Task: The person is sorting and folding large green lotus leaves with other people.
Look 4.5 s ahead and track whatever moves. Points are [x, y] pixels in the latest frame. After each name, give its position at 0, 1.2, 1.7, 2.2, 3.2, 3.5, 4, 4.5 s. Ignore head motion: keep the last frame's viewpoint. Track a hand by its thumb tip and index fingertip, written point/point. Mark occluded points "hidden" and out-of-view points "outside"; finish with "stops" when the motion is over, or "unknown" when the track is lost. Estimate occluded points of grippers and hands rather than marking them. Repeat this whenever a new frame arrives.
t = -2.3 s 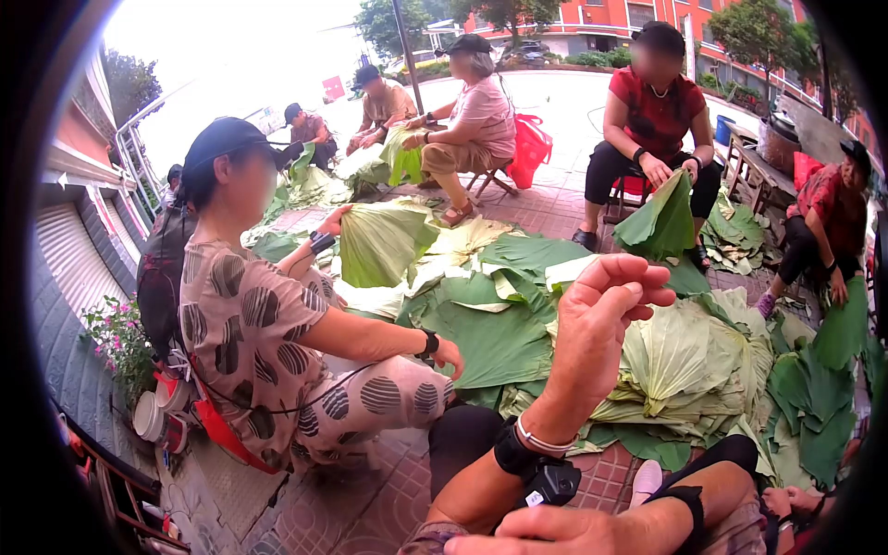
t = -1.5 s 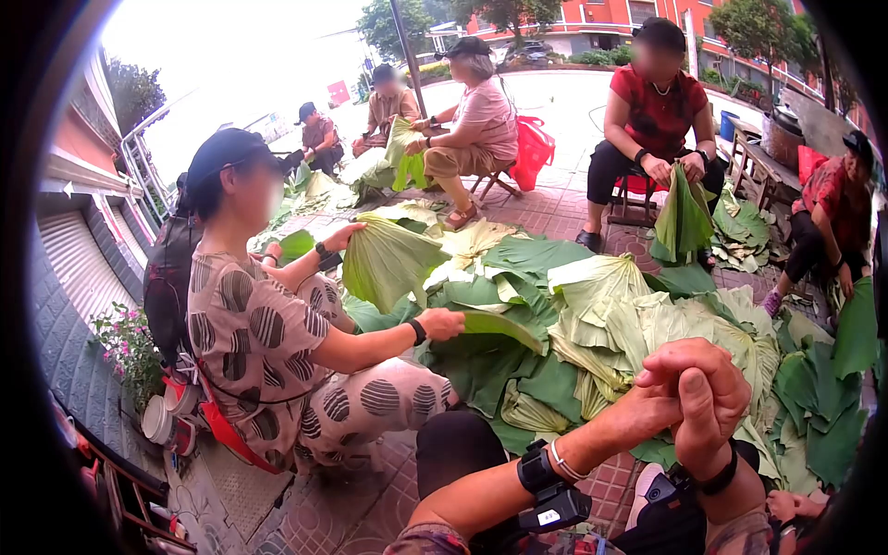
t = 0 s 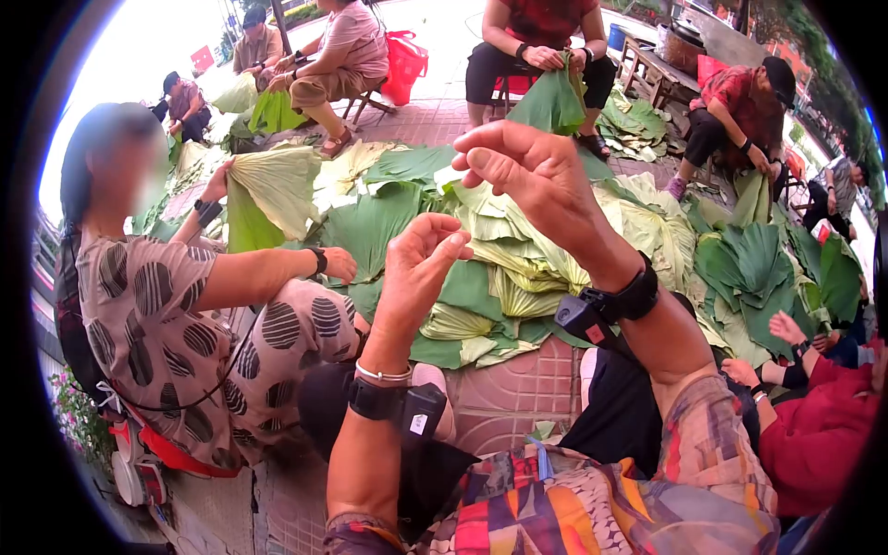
small pleated pale green lotus leaf: [455, 322] [455, 322] [455, 322] [455, 322] [466, 222] [492, 231] [549, 199] [468, 232]
left hand: [463, 231]/[462, 223] [431, 181]/[438, 173] [422, 188]/[430, 180] [426, 192]/[436, 184] [403, 186]/[411, 178] [397, 188]/[403, 179] [476, 185]/[496, 201] [484, 221]/[481, 218]
right hand: [482, 155]/[471, 153] [578, 294]/[577, 278] [551, 298]/[547, 287] [483, 336]/[485, 333] [507, 174]/[485, 170] [545, 194]/[533, 185] [595, 185]/[586, 176] [540, 242]/[532, 247]

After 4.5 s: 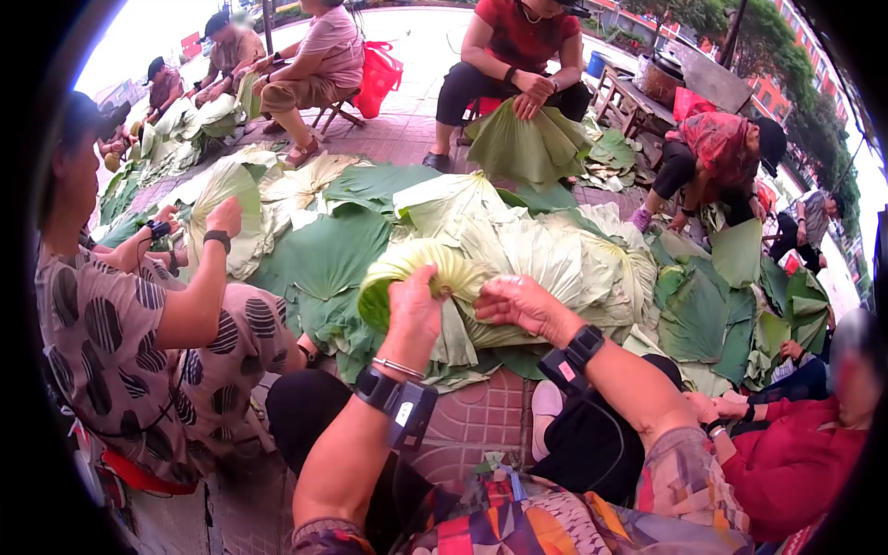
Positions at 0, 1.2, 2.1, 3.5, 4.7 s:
small pleated pale green lotus leaf: [413, 271] [478, 355] [494, 343] [417, 342] [473, 362]
folded pale yellow-green lotus leaf: [499, 330] [499, 330] [531, 287] [458, 314] [478, 342]
left hand: [432, 258]/[430, 255] [468, 362]/[465, 354] [486, 329]/[487, 327] [454, 317]/[461, 318] [472, 351]/[471, 339]
right hand: [490, 281]/[482, 285] [533, 306]/[536, 298] [528, 263]/[528, 260] [475, 361]/[460, 338] [544, 352]/[530, 339]

